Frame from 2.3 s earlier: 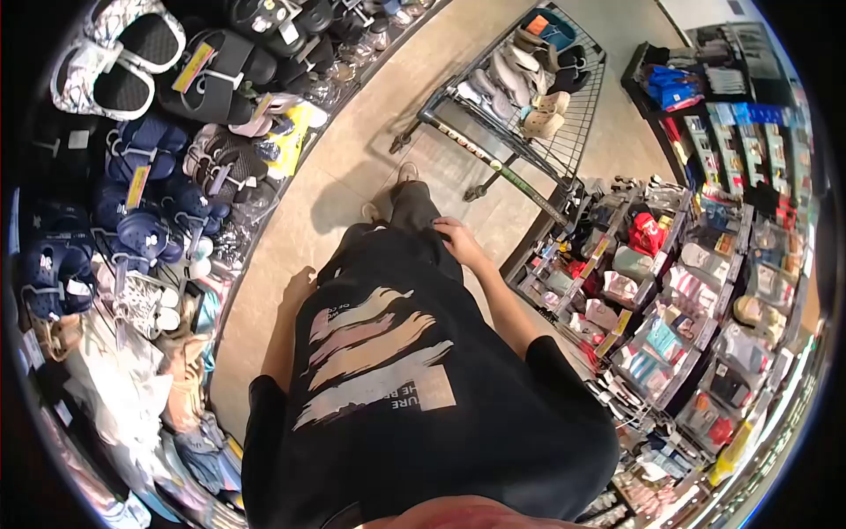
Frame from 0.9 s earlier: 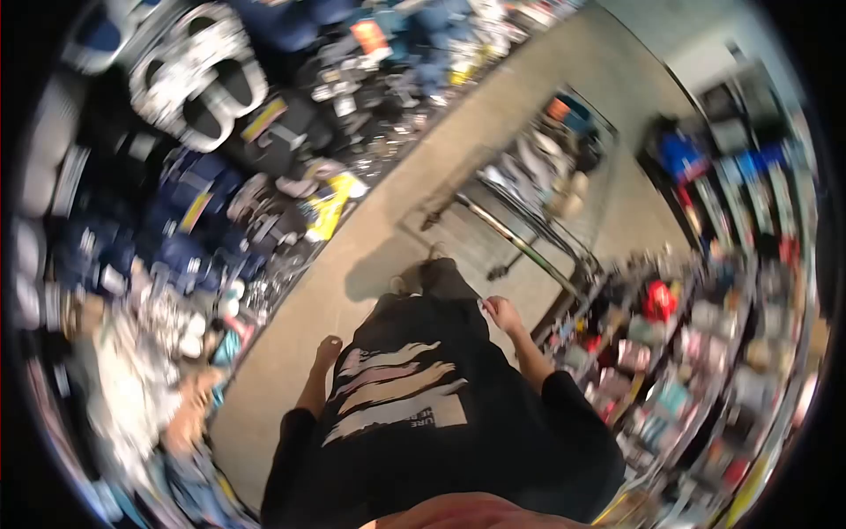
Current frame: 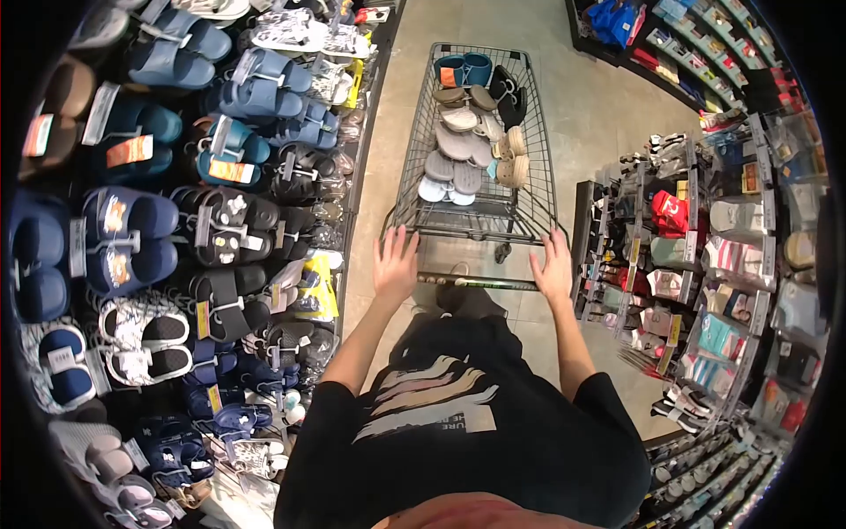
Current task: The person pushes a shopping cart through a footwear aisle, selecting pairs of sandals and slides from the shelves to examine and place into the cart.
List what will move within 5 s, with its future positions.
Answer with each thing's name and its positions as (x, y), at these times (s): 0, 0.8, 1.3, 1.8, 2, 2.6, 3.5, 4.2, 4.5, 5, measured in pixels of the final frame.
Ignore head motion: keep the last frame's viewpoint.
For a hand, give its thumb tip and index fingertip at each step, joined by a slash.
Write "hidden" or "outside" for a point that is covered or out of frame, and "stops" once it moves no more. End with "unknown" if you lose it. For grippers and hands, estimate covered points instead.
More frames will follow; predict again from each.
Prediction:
metal shopping cart: (476, 165) (502, 83) (486, 18) outside outside outside outside outside outside outside
left hand: (416, 259)/(413, 234) (430, 156)/(427, 139) (444, 81)/(439, 70) (458, 48)/(454, 38) (466, 35)/(460, 26) (485, 3)/outside outside outside outside outside
right hand: (533, 255)/(545, 235) (549, 167)/(555, 156) (551, 96)/(555, 88) (561, 62)/(562, 55) (566, 48)/(567, 45) (573, 15)/(572, 12) outside outside outside outside

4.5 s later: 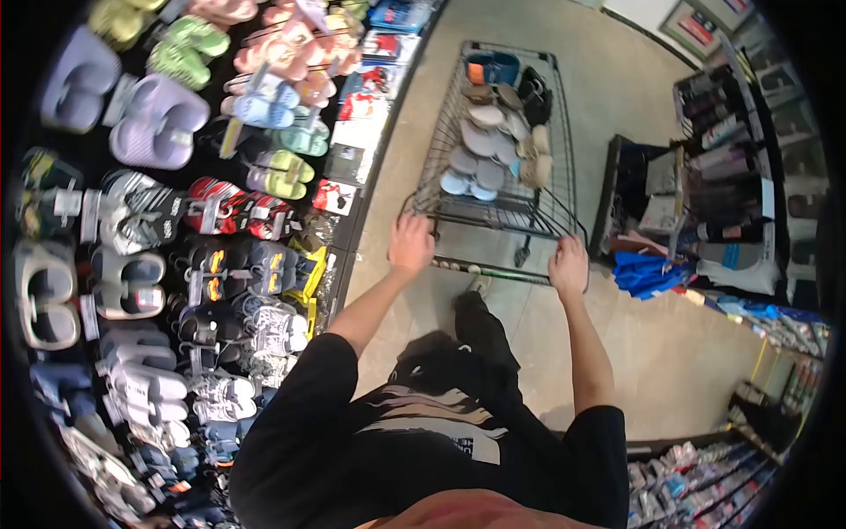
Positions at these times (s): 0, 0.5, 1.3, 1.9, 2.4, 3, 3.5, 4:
metal shopping cart: (498, 156) (502, 91) (481, 14) (493, 0) outside (477, 21) (457, 76) (451, 142)
left hand: (428, 237)/(429, 226) (432, 156)/(433, 148) (432, 65)/(432, 59) (453, 46)/(454, 41) (478, 32)/(461, 46) (469, 82)/(457, 88) (435, 159)/(418, 162) (424, 227)/(402, 229)
right hand: (558, 256)/(562, 246) (561, 176)/(564, 169) (550, 82)/(549, 76) (556, 49)/(558, 48) (532, 45)/(544, 50) (530, 101)/(546, 105) (518, 185)/(528, 186) (510, 250)/(524, 248)

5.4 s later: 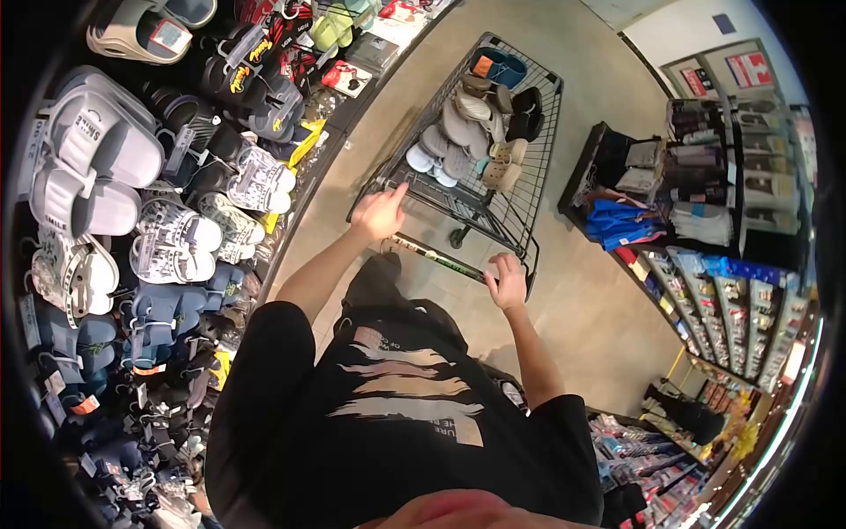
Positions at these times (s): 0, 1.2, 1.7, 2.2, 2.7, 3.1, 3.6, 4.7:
metal shopping cart: (469, 148) (410, 281) (393, 309) (389, 341) (395, 353) (392, 345) (409, 343) (406, 350)
left hand: (398, 210)/(404, 187) (321, 377)/(321, 363) (323, 427)/(322, 419) (339, 455)/(338, 450) (310, 474)/(313, 471) (255, 461)/(252, 457) (244, 448)/(244, 449) (225, 417)/(227, 415)
right hand: (485, 271)/(493, 263) (420, 411)/(419, 405) (415, 437)/(416, 432) (419, 460)/(421, 455) (343, 441)/(350, 431) (344, 441)/(346, 428) (354, 445)/(358, 434) (348, 333)/(350, 320)

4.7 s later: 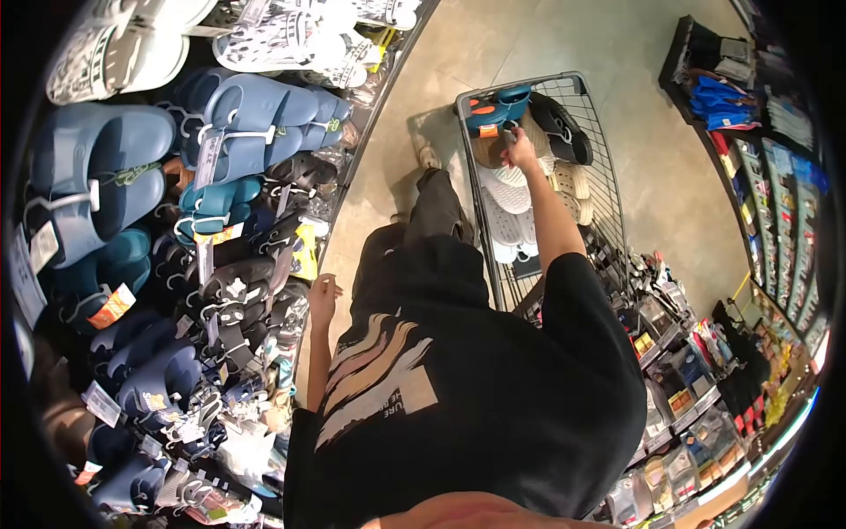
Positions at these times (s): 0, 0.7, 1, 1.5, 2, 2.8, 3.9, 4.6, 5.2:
teal slides with orange tag: (498, 110) (498, 110) (493, 119) (481, 158) (255, 401) (172, 371) (120, 316) (119, 303) (118, 298)
left hand: (333, 278)/(335, 277) (338, 280)/(340, 277) (334, 288)/(336, 285) (336, 296)/(337, 293) (341, 326)/(326, 287) (206, 355)/(193, 350) (139, 357)/(132, 345) (125, 344)/(122, 333) (164, 315)/(151, 301)
right hand: (511, 143)/(510, 130) (516, 115)/(517, 120) (519, 116)/(523, 114) (527, 141)/(533, 138) (320, 359)/(312, 354) (132, 380)/(123, 378) (437, 193)/(429, 179) (450, 193)/(438, 181) (475, 221)/(466, 209)

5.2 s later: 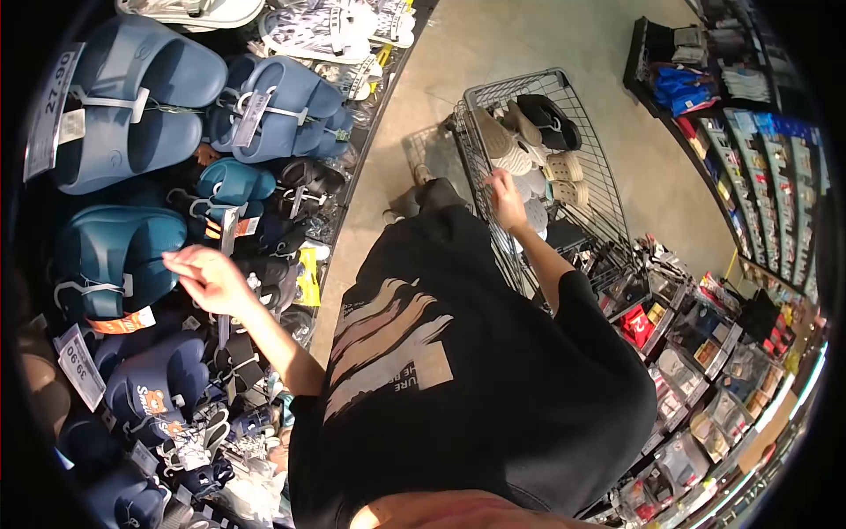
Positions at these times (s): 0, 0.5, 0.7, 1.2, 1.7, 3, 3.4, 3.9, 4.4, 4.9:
olive-brown slides on white hanger: (508, 130) (508, 130) (508, 130) (500, 132) (500, 134) (532, 114) (452, 87) (338, 131) (329, 127) (329, 127)
left hand: (178, 279)/(165, 261) (324, 221)/(308, 201) (347, 260)/(337, 245) (350, 312)/(347, 300) (347, 281)/(343, 269) (464, 163)/(472, 147) (426, 114)/(414, 106) (288, 149)/(278, 144) (277, 136)/(271, 127) (257, 152)/(228, 127)
right hand: (496, 192)/(488, 182) (519, 158)/(521, 154) (524, 153)/(523, 156) (516, 145)/(517, 141) (513, 135)/(508, 133) (554, 111)/(542, 108) (447, 112)/(425, 96) (396, 143)/(381, 136) (374, 126)/(361, 117) (370, 125)/(361, 134)

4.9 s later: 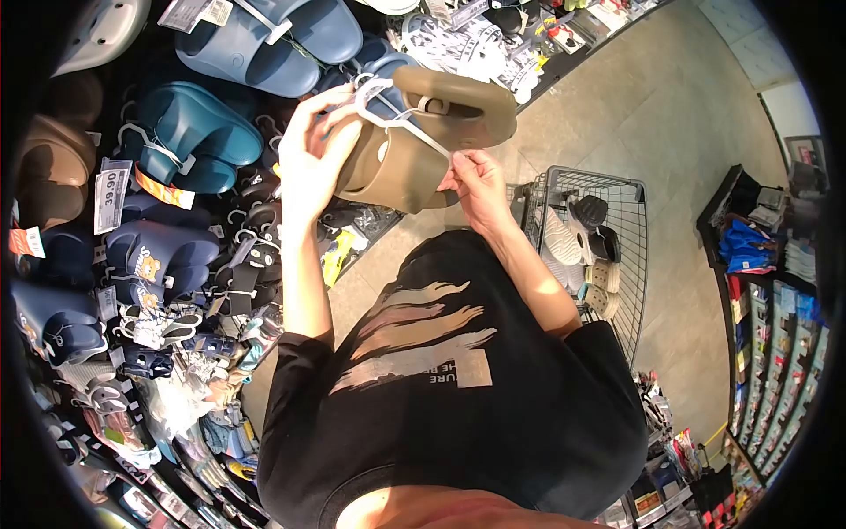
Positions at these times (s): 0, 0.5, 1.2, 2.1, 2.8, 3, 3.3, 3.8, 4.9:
metal shopping cart: (591, 251) (591, 251) (591, 251) (591, 251) (591, 251) (591, 251) (591, 251) (591, 251) (556, 318)
olive-brown slides on white hanger: (423, 139) (414, 128) (352, 48) outside outside outside (355, 1) (281, 34) (281, 34)
left hand: (359, 127)/(346, 94) (326, 152)/(327, 138) (252, 186)/(218, 167) (301, 251)/(285, 235) (299, 250)/(284, 235) (301, 253)/(286, 237) (306, 253)/(293, 238) (370, 245)/(376, 233) (344, 295)/(346, 289)
right hand: (457, 155)/(445, 158) (451, 157)/(443, 160) (341, 86)/(335, 88) (309, 50)/(311, 45) (286, 44)/(286, 47) (294, 51)/(294, 54) (300, 56)/(303, 51) (476, 200)/(485, 179) (507, 347)/(523, 354)

